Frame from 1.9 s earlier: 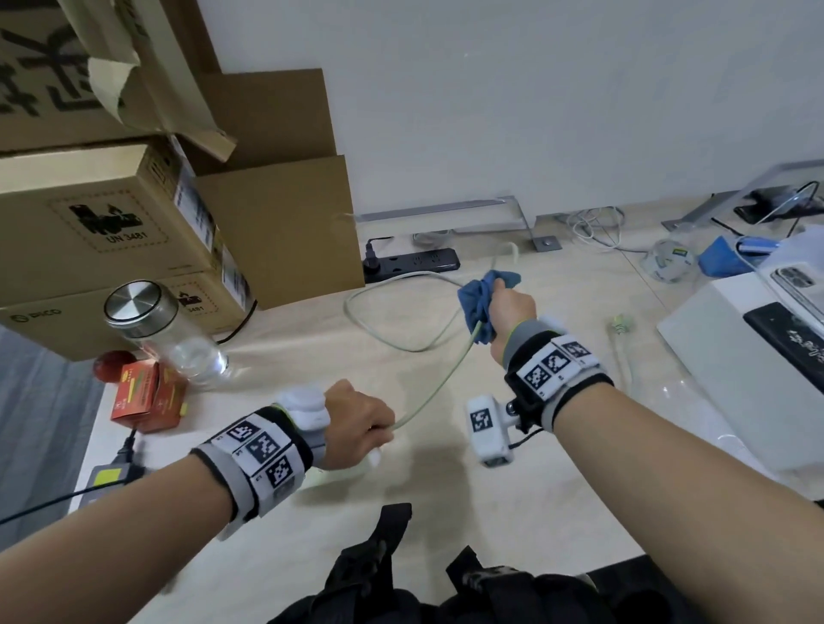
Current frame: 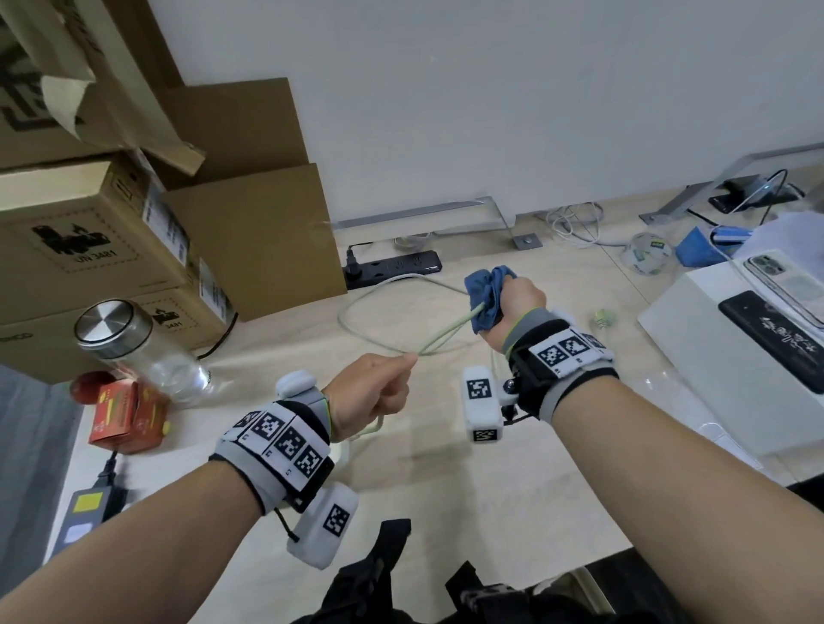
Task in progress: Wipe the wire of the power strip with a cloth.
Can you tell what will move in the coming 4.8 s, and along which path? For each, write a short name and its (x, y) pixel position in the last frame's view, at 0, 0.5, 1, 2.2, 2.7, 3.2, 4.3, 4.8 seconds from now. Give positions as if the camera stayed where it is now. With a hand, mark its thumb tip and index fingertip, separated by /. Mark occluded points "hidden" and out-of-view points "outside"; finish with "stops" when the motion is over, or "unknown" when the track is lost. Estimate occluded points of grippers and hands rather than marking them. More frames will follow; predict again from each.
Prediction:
blue cloth: (485, 293) (403, 293) (450, 273) (446, 254) (384, 292) (423, 274) (372, 287) (408, 286)
pale power strip cord with plug: (440, 336) (391, 360) (410, 312) (346, 296) (365, 314) (363, 309) (360, 312) (372, 317)
left hand: (416, 355)/(381, 382) (399, 314)/(413, 331) (380, 322)/(385, 354) (277, 336)/(285, 354) (358, 291)/(345, 339) (322, 323)/(294, 362) (349, 289)/(362, 318) (346, 319)/(318, 351)
right hand: (486, 293)/(484, 299) (405, 283)/(391, 302) (470, 258)/(455, 266) (459, 231)/(446, 255) (392, 272)/(378, 292) (434, 252)/(426, 269) (388, 268)/(375, 284) (418, 271)/(411, 276)

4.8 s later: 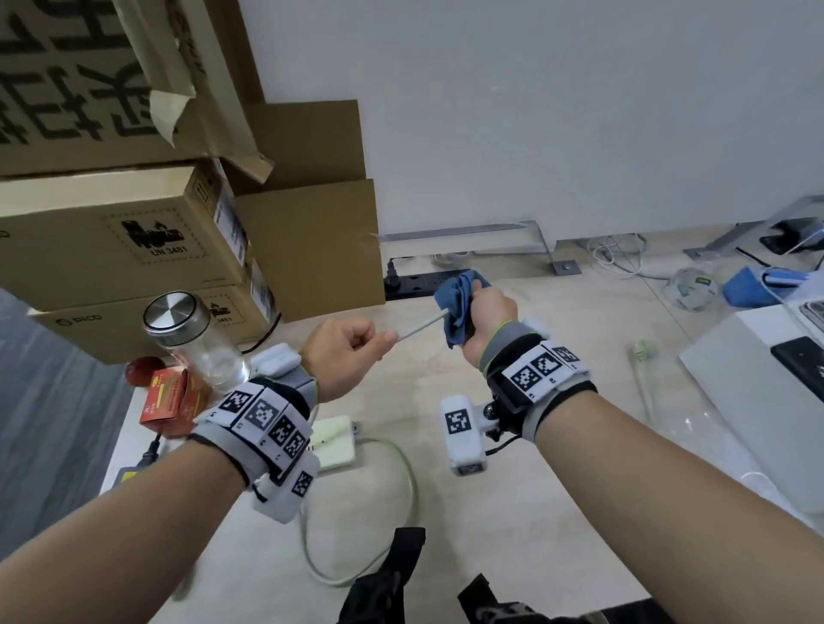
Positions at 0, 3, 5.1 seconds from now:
blue cloth: (456, 302) (511, 274) (465, 302)
pale power strip cord with plug: (420, 329) (441, 309) (440, 333)
left hand: (398, 328)/(367, 357) (407, 339)/(401, 366) (419, 338)/(381, 364)
right hand: (466, 288)/(461, 293) (539, 260)/(525, 272) (474, 290)/(488, 299)

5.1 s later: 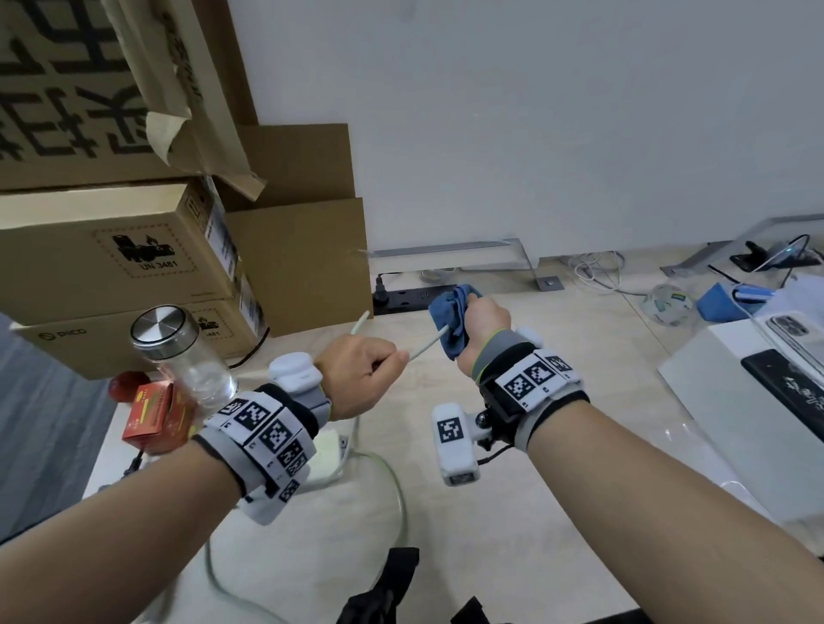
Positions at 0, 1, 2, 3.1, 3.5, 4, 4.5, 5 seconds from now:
blue cloth: (451, 316) (446, 339) (466, 331) (484, 333) (450, 345) (473, 323) (454, 322) (480, 318)
pale power strip cord with plug: (426, 346) (434, 391) (372, 426) (364, 384) (379, 435) (383, 441) (396, 467) (395, 471)
left hand: (405, 351)/(368, 376) (425, 402)/(386, 421) (391, 337)/(417, 341) (432, 356)/(449, 380) (433, 338)/(432, 379) (443, 351)/(449, 376) (451, 350)/(452, 368) (449, 356)/(440, 364)
right hand: (459, 304)/(473, 313) (464, 313)/(452, 332) (489, 313)/(469, 306) (498, 301)/(464, 307) (454, 331)/(453, 356) (498, 290)/(458, 291) (465, 316)/(451, 322) (484, 288)/(451, 295)

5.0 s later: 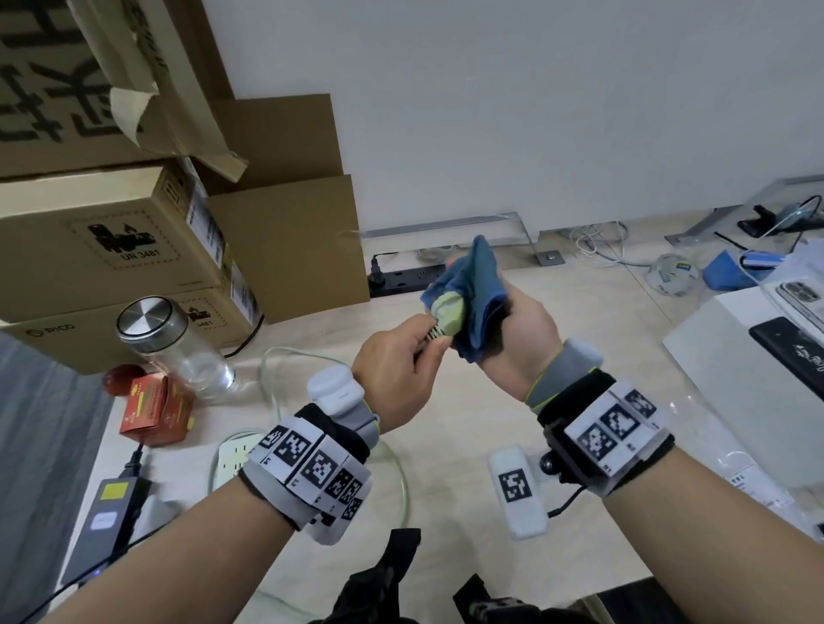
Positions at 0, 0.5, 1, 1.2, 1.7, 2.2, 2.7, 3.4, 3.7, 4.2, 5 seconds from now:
blue cloth: (476, 296) (467, 296) (457, 288) (467, 293) (433, 330) (470, 306) (471, 303) (486, 298) (448, 304) (472, 297) (452, 304)
pale power strip cord with plug: (393, 457) (398, 463) (390, 452) (392, 453) (386, 426) (390, 427) (392, 454) (396, 463) (398, 463) (397, 464) (395, 456)
left hand: (444, 338)/(436, 346) (460, 340)/(438, 357) (439, 326)/(445, 356) (458, 339)/(455, 359) (412, 342)/(417, 355) (434, 312)/(420, 348) (454, 324)/(447, 362) (460, 349)/(442, 349) (450, 345)/(438, 349) (449, 328)/(445, 335) (451, 323)/(457, 347)
right hand: (479, 264)/(445, 273) (481, 286)/(460, 320) (444, 299)/(432, 292) (474, 285)/(450, 311) (436, 329)/(427, 300) (478, 274)/(447, 295) (489, 269)/(442, 283) (507, 266)/(460, 281) (454, 283)/(450, 312) (475, 275)/(442, 287) (467, 281)/(450, 303)

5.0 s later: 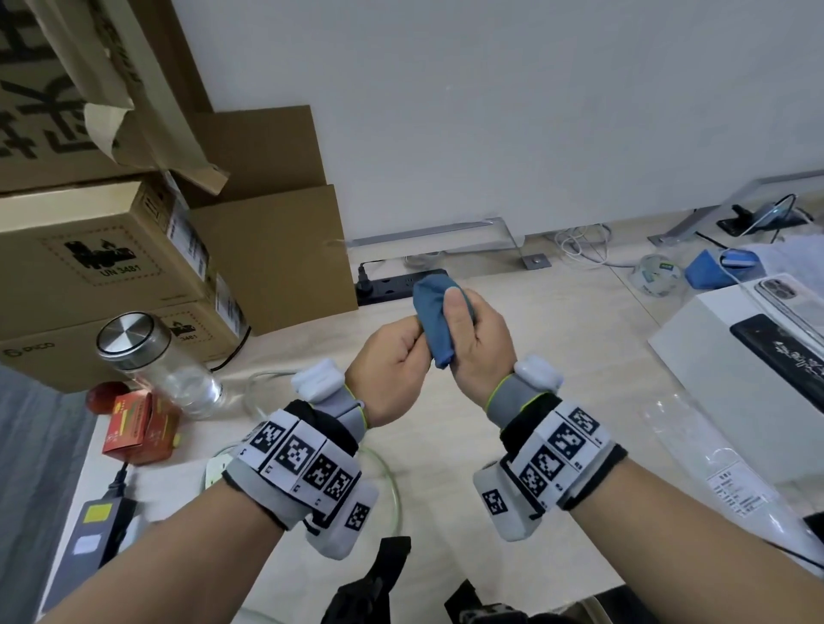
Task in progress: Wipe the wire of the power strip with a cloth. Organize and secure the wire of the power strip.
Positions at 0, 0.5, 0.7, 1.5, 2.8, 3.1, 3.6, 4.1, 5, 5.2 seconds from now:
blue cloth: (435, 313) (426, 313) (442, 310) (431, 317) (374, 444) (280, 488) (211, 556) (231, 483) (190, 489) (190, 489)
white power strip: (219, 470) (219, 470) (219, 470) (219, 470) (219, 470) (219, 470) (249, 471) (390, 430) (403, 426) (403, 426)
pale power strip cord with plug: (385, 466) (374, 431) (384, 463) (381, 427) (344, 376) stops
left hand: (435, 331)/(442, 355) (426, 325)/(425, 358) (434, 330)/(429, 367) (410, 313)/(398, 347) (356, 441)/(358, 431) (236, 490)/(249, 497) (166, 534)/(161, 541) (182, 479)/(181, 483) (411, 460)/(402, 395) (422, 463)/(411, 406)
right hand: (449, 290)/(433, 312) (439, 284)/(421, 305) (460, 283)/(435, 318) (434, 303)/(424, 317) (352, 456)/(359, 437) (240, 520)/(252, 472) (267, 502)/(244, 443) (405, 450)/(364, 401) (577, 437)/(546, 412) (576, 430)/(546, 392)

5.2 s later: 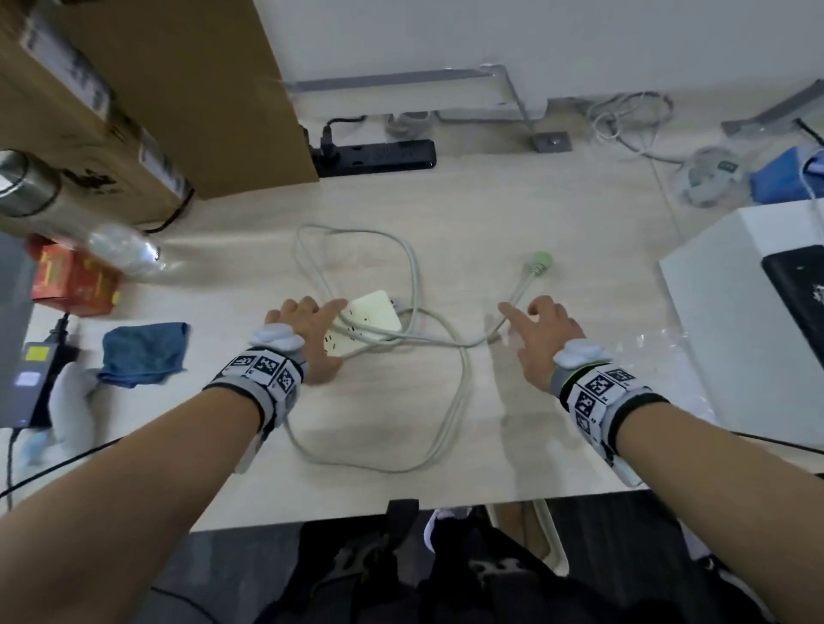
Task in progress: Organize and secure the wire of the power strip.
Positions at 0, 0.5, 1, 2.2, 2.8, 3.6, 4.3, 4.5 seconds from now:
white power strip: (360, 323) (360, 323) (360, 323) (540, 270) (536, 333) (597, 362) (558, 406) (558, 406)
pale power strip cord with plug: (431, 340) (413, 288) (337, 250) (320, 189) (325, 203) (335, 231) (388, 247) (376, 247)
left hand: (342, 358)/(344, 298) (323, 309)/(323, 290) (321, 252)/(314, 262) (292, 196)/(304, 204) (296, 211)/(310, 213) (293, 201)/(289, 211) (353, 217)/(350, 221) (327, 312)/(319, 311)
right hand: (524, 351)/(503, 304) (464, 280)/(470, 287) (341, 227)/(349, 212) (486, 271)/(568, 213) (550, 371)/(500, 309) (546, 319)/(610, 325) (443, 307)/(472, 285) (422, 293)/(442, 278)

